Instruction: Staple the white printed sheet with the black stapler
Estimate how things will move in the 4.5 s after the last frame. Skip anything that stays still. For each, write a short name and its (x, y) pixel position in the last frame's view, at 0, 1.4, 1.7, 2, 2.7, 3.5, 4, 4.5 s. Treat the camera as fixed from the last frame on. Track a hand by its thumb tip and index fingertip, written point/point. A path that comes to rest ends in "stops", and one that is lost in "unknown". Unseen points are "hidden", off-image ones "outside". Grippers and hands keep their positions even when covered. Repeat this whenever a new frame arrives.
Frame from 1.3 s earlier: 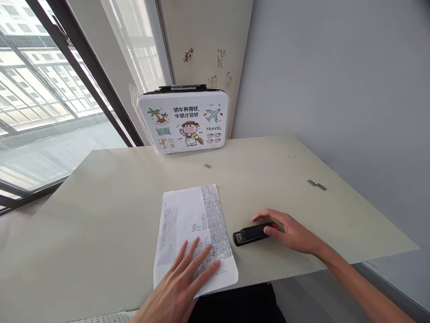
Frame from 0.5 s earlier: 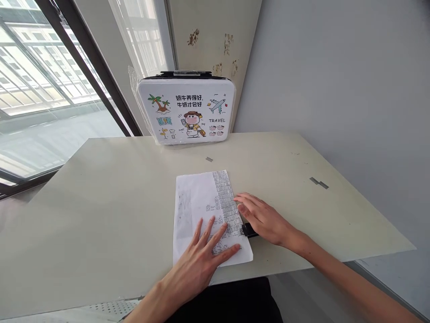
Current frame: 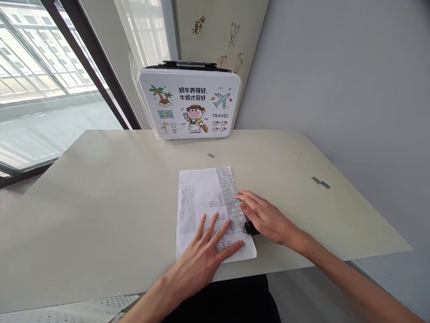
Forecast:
black stapler: (251, 228) (246, 230) (261, 226) (263, 225) (266, 226) (304, 204) (301, 203) (230, 184)
white printed sheet: (212, 213) (213, 213) (212, 213) (212, 212) (207, 218) (266, 188) (288, 175) (285, 178)
left hand: (213, 252)/(244, 242) (216, 253)/(245, 241) (214, 251)/(245, 240) (214, 250)/(244, 240) (201, 254)/(208, 221) (261, 212)/(261, 191) (271, 187)/(273, 174) (197, 166)/(199, 171)
right hand: (241, 205)/(235, 198) (240, 208)/(233, 199) (238, 209)/(231, 195) (237, 208)/(230, 194) (268, 230)/(263, 224) (304, 209)/(306, 204) (302, 207)/(306, 201) (229, 187)/(229, 182)

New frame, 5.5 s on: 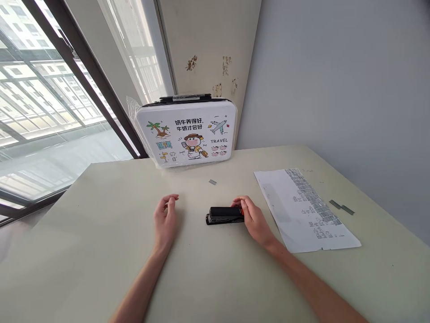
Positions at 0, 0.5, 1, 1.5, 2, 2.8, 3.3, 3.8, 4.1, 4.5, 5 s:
black stapler: (225, 215) (224, 216) (220, 218) (224, 211) (227, 207) (226, 209) (229, 210) (230, 210) (230, 211) (228, 213) (203, 191)
short gray staple strip: hidden hidden hidden (191, 216) (193, 219) (200, 221) hidden hidden hidden hidden (195, 217)
left hand: (173, 199)/(179, 199) (181, 200)/(188, 202) (190, 204)/(203, 203) (191, 205)/(195, 203) (203, 213)/(202, 199) (210, 222)/(206, 199) (199, 212)/(202, 204) (198, 215)/(201, 204) (208, 220)/(211, 207) (211, 224)/(216, 214) (191, 204)/(201, 206)
right hand: (243, 200)/(235, 205) (226, 221)/(227, 215) (231, 224)/(215, 223) (237, 217)/(222, 213) (238, 214)/(226, 208) (237, 215)/(225, 208) (229, 215)/(228, 204) (248, 201)/(240, 201) (244, 203)/(235, 205) (230, 217)/(231, 209) (205, 193)/(206, 185)

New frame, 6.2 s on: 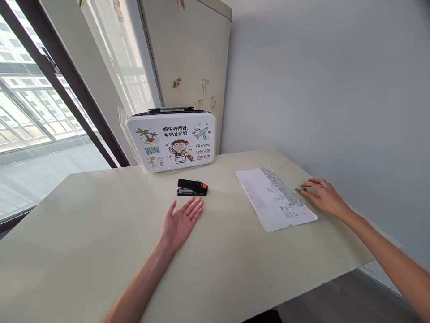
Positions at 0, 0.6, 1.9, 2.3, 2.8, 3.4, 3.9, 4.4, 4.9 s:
black stapler: (192, 188) (192, 188) (192, 188) (192, 188) (192, 188) (192, 188) (192, 188) (192, 191) (233, 194)
white printed sheet: (273, 197) (273, 197) (273, 197) (273, 197) (270, 200) (242, 243) (196, 258) (192, 260) (184, 260)
left hand: (179, 200)/(192, 197) (188, 205)/(177, 217) (196, 214)/(178, 222) (195, 214)/(177, 221) (196, 215)/(178, 222) (203, 217)/(195, 222) (187, 213)/(190, 214) (186, 213)/(190, 216) (189, 214)/(193, 209)
right hand: (303, 191)/(303, 188) (218, 212)/(217, 218) (213, 213)/(216, 222) (221, 209)/(220, 214) (261, 194)/(256, 181) (227, 249)/(222, 220) (181, 260)/(184, 236) (199, 195)/(198, 186) (237, 198)/(237, 191)

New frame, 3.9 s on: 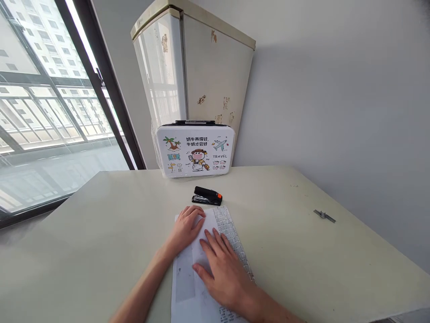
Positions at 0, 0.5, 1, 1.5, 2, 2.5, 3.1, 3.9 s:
black stapler: (207, 196) (208, 197) (249, 205) (261, 222) (265, 224) (261, 224) (259, 224) (268, 222)
white printed sheet: (210, 265) (207, 266) (199, 265) (198, 257) (193, 255) stops
left hand: (203, 218)/(206, 219) (202, 218)/(205, 221) (205, 220)/(209, 215) (215, 227)/(215, 208) (210, 226)/(209, 205) (212, 224)/(210, 205) (216, 219)/(217, 214) (237, 223)/(234, 218)
right hand: (195, 264)/(198, 241) (214, 203)/(214, 193) (253, 210)/(253, 203) (266, 225)/(262, 219) (272, 224)/(268, 219) (272, 211)/(264, 215) (274, 209)/(264, 210) (272, 225)/(271, 220)

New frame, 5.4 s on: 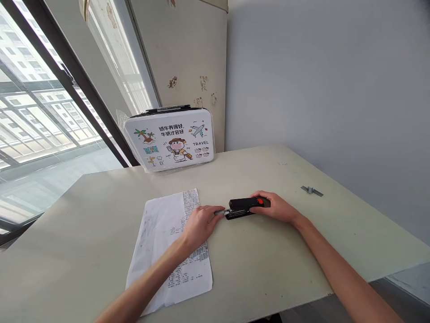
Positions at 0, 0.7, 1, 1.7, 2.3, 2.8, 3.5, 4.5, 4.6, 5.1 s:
black stapler: (248, 207) (244, 207) (244, 208) (246, 207) (246, 207) (243, 211) (245, 242) (233, 258) stops
white printed sheet: (171, 247) (171, 247) (171, 247) (171, 247) (171, 247) (173, 246) (173, 267) (197, 253) stops
left hand: (223, 213)/(227, 211) (217, 220)/(219, 214) (221, 222)/(222, 221) (232, 217)/(229, 213) (236, 212)/(229, 210) (194, 248)/(199, 231) (172, 322)/(198, 295) (200, 303)/(236, 280) (202, 300)/(237, 277) (205, 299)/(238, 275)
right hand: (250, 209)/(251, 204) (254, 196)/(246, 198) (257, 187)/(242, 194) (256, 186)/(242, 194) (256, 186)/(243, 193) (244, 208)/(243, 207) (247, 240)/(245, 237) (212, 232)/(209, 227) stops

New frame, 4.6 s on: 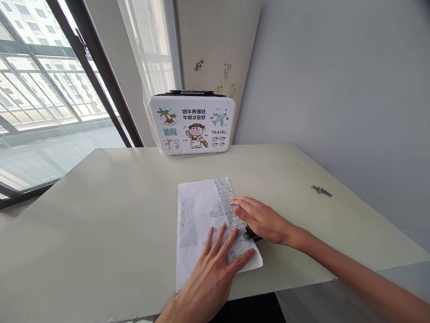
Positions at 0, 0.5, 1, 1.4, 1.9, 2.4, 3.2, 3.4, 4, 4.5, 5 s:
black stapler: (253, 233) (249, 235) (249, 235) (249, 234) (250, 233) (248, 234) (266, 226) (252, 231) (272, 219) (291, 202) (294, 199)
white printed sheet: (212, 229) (214, 227) (214, 227) (214, 227) (214, 227) (214, 228) (213, 227) (212, 228) (200, 228) (242, 205) (277, 186)
left hand: (220, 266)/(256, 249) (223, 267)/(256, 248) (224, 267)/(254, 248) (225, 267)/(254, 248) (226, 266)/(254, 248) (228, 265)/(254, 248) (227, 264)/(254, 241) (224, 264)/(251, 245) (181, 256)/(186, 222) (234, 221)/(232, 199) (276, 199)/(268, 184)
right hand: (235, 210)/(227, 206) (233, 212)/(228, 208) (232, 213)/(229, 207) (233, 211)/(230, 207) (235, 208)/(232, 206) (234, 210)/(231, 207) (232, 212)/(226, 200) (240, 205)/(232, 197) (272, 221)/(268, 217) (292, 205)/(294, 200) (295, 202)/(297, 197)

